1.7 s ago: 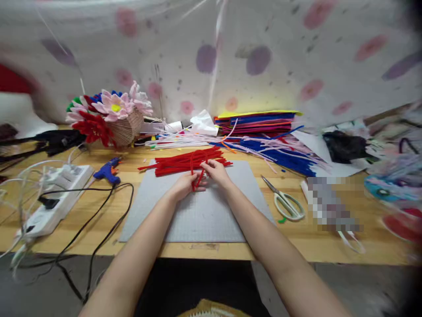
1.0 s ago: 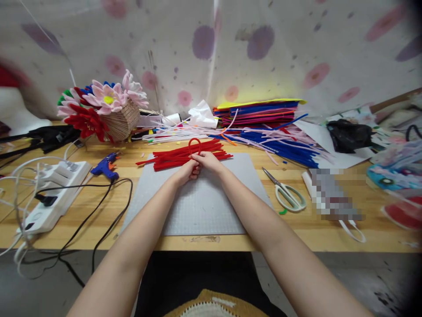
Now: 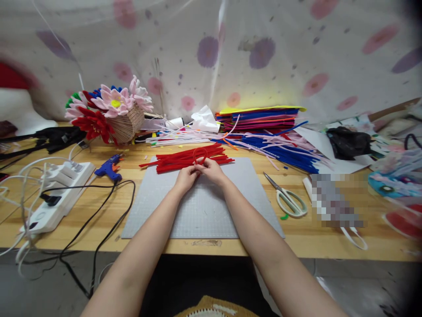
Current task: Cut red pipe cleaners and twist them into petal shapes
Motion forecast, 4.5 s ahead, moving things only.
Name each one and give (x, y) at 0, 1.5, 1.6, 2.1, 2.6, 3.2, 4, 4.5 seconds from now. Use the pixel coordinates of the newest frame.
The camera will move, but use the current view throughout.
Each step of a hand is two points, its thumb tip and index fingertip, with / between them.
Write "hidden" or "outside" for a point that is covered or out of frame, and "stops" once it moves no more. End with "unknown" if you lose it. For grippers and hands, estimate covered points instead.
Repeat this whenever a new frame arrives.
white-handled scissors: (286, 195) (286, 195) (286, 195) (286, 195) (286, 195) (282, 194) (211, 170) (205, 170)
red pipe cleaner: (199, 160) (208, 170) (208, 170) (201, 155) (200, 147) (190, 158) (188, 163) (188, 165)
left hand: (200, 172)/(203, 170) (209, 182)/(211, 180) (210, 182)/(212, 181) (197, 166)/(200, 166) (197, 160)/(199, 157) (187, 164)/(189, 167) (184, 169)/(184, 171) (188, 169)/(191, 173)
right hand: (195, 166)/(194, 164) (209, 146)/(209, 153) (208, 146)/(208, 153) (227, 162)/(238, 156) (232, 156)/(236, 150) (279, 195)/(284, 191) (210, 165)/(206, 174) (212, 159)/(196, 174)

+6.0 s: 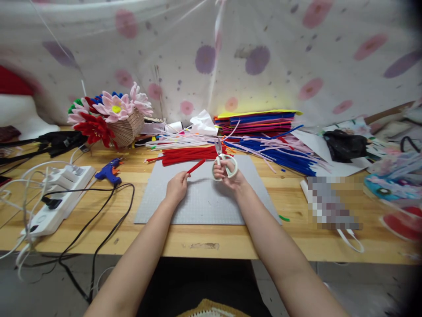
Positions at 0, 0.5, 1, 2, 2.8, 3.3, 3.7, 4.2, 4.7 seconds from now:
white-handled scissors: (223, 161) (248, 169) (245, 166) (250, 173) stops
red pipe cleaner: (195, 167) (184, 174) stops
red pipe cleaner: hidden hidden hidden (193, 160) (198, 158) (199, 159) (201, 164) (194, 161) (198, 163)
left hand: (187, 175)/(191, 176) (186, 160)/(186, 156) (180, 156)/(183, 155) (178, 161)/(183, 162) (198, 169)/(201, 170) (200, 168)/(199, 175) (200, 174)/(202, 178) stops
right hand: (218, 162)/(217, 163) (250, 171)/(255, 169) (252, 170)/(251, 167) (206, 150)/(203, 156) (196, 164)/(198, 164) (197, 168)/(193, 166) (200, 155)/(199, 159) (195, 169)/(194, 170) (200, 151)/(198, 155)

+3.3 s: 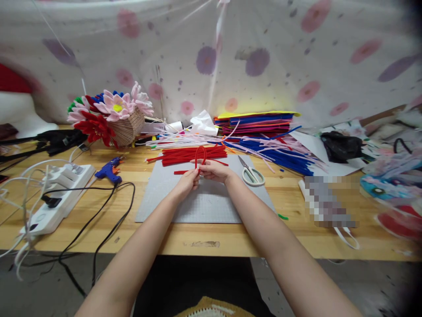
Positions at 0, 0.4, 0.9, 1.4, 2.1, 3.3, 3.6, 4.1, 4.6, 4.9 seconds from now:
white-handled scissors: (250, 173) (250, 173) (250, 173) (250, 173) (250, 173) (225, 160) (204, 172) (202, 171) (208, 164) (213, 158)
red pipe cleaner: (200, 158) (202, 163) (195, 161) (199, 163) (200, 163) (185, 163) (182, 165) (185, 163) (197, 165) (197, 164)
left hand: (201, 168)/(200, 175) (201, 174)/(203, 178) (199, 171)/(201, 176) (200, 173)/(202, 178) (198, 171)/(201, 176) (183, 173)/(181, 170) (180, 174)/(179, 174) (182, 170)/(185, 170) (188, 177)/(193, 171) (188, 177)/(192, 172)
right hand: (198, 167)/(194, 165) (201, 155)/(200, 159) (196, 168)/(195, 170) (201, 151)/(199, 155) (204, 148)/(201, 153) (228, 152)/(219, 163) (215, 159)/(195, 180) (214, 160)/(192, 178) (218, 154)/(199, 171) (224, 149)/(204, 162)

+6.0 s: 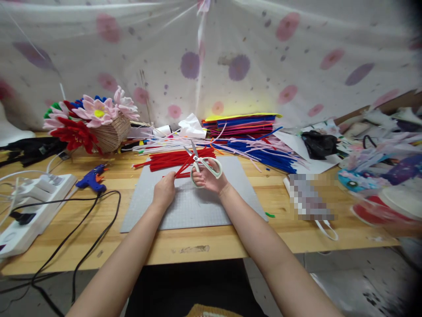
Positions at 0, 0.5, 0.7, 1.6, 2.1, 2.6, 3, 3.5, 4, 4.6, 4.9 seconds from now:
white-handled scissors: (201, 164) (207, 169) (221, 163) (235, 165) (239, 170) stops
red pipe cleaner: (183, 167) (179, 170) (177, 168) (192, 185) stops
red pipe cleaner: hidden hidden hidden hidden hidden (213, 182) (187, 164) (190, 165) (181, 154) (185, 154) (184, 155)
left hand: (173, 179)/(176, 175) (170, 177)/(173, 173) (169, 177)/(172, 172) (168, 159)/(170, 158) (181, 167)/(183, 166) (178, 170)/(181, 167) (169, 167)/(172, 166) (170, 168)/(169, 164) (182, 161)/(186, 162) (184, 160)/(189, 160) (186, 160)/(190, 161)
right hand: (205, 158)/(196, 169) (204, 174)/(206, 171) (214, 171)/(223, 159) (235, 171)/(242, 167) (212, 164)/(208, 162) (198, 159)/(198, 164) (203, 156)/(198, 176) (196, 169)/(204, 174) (184, 161)/(189, 165) (183, 161)/(186, 162) (182, 164)/(184, 165)

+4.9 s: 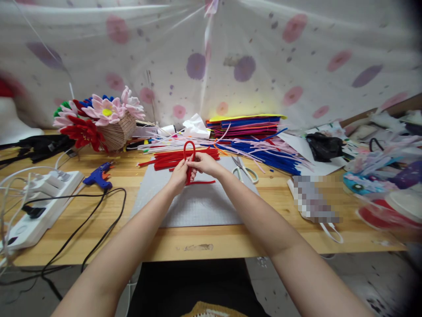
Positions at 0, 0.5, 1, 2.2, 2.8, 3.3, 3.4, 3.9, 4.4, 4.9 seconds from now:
white-handled scissors: (243, 170) (243, 170) (243, 170) (237, 172) (238, 167) (196, 167) (196, 166) (201, 158) (202, 157) (219, 162)
red pipe cleaner: (189, 154) (191, 159) (198, 164) (185, 163) (181, 163) (181, 156) (182, 162) (189, 162) (187, 162) (178, 155)
left hand: (191, 159)/(194, 160) (194, 161)/(193, 167) (198, 168)/(201, 173) (185, 171)/(183, 176) (179, 168)/(180, 176) (176, 162)/(179, 169) (178, 164)/(179, 169) (187, 170)/(189, 172) (185, 170)/(186, 175) (176, 166)/(178, 167)
right hand: (187, 163)/(189, 164) (193, 156)/(192, 157) (198, 150)/(193, 157) (229, 171)/(233, 165) (236, 166)/(238, 170) (200, 158)/(187, 175) (202, 154)/(187, 171) (213, 146)/(195, 161) (201, 155)/(196, 160) (211, 158)/(213, 164)

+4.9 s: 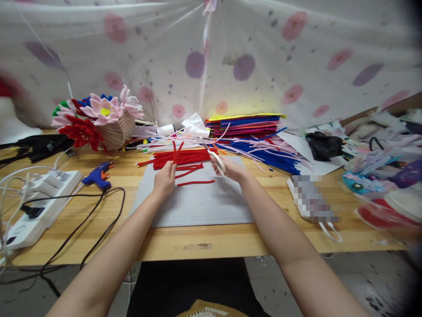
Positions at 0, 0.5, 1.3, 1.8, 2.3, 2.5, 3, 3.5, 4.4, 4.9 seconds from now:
white-handled scissors: (216, 161) (237, 163) (240, 174) stops
red pipe cleaner: (177, 154) (191, 179) stops
red pipe cleaner: hidden hidden hidden (190, 151) (189, 132) (186, 138) (184, 146) (190, 144) (194, 142) (186, 142)
red pipe cleaner: hidden hidden hidden (190, 151) (189, 132) (186, 138) (184, 143) (195, 129) (172, 140) (172, 140)
left hand: (175, 166)/(177, 166) (183, 165)/(183, 157) (167, 163)/(169, 162) (171, 158)/(170, 155) (176, 158)/(179, 162) (188, 168)/(192, 168) (157, 156)/(159, 146) (167, 159)/(170, 157) (177, 164)/(179, 163) (192, 168)/(197, 168)
right hand: (210, 157)/(212, 163) (242, 169)/(244, 166) (218, 161)/(220, 154) (209, 151)/(207, 150) (198, 147)/(195, 151) (191, 154)/(189, 158) (210, 147)/(208, 140) (212, 144)/(212, 146) (211, 148)/(209, 152) (190, 157)/(192, 163)

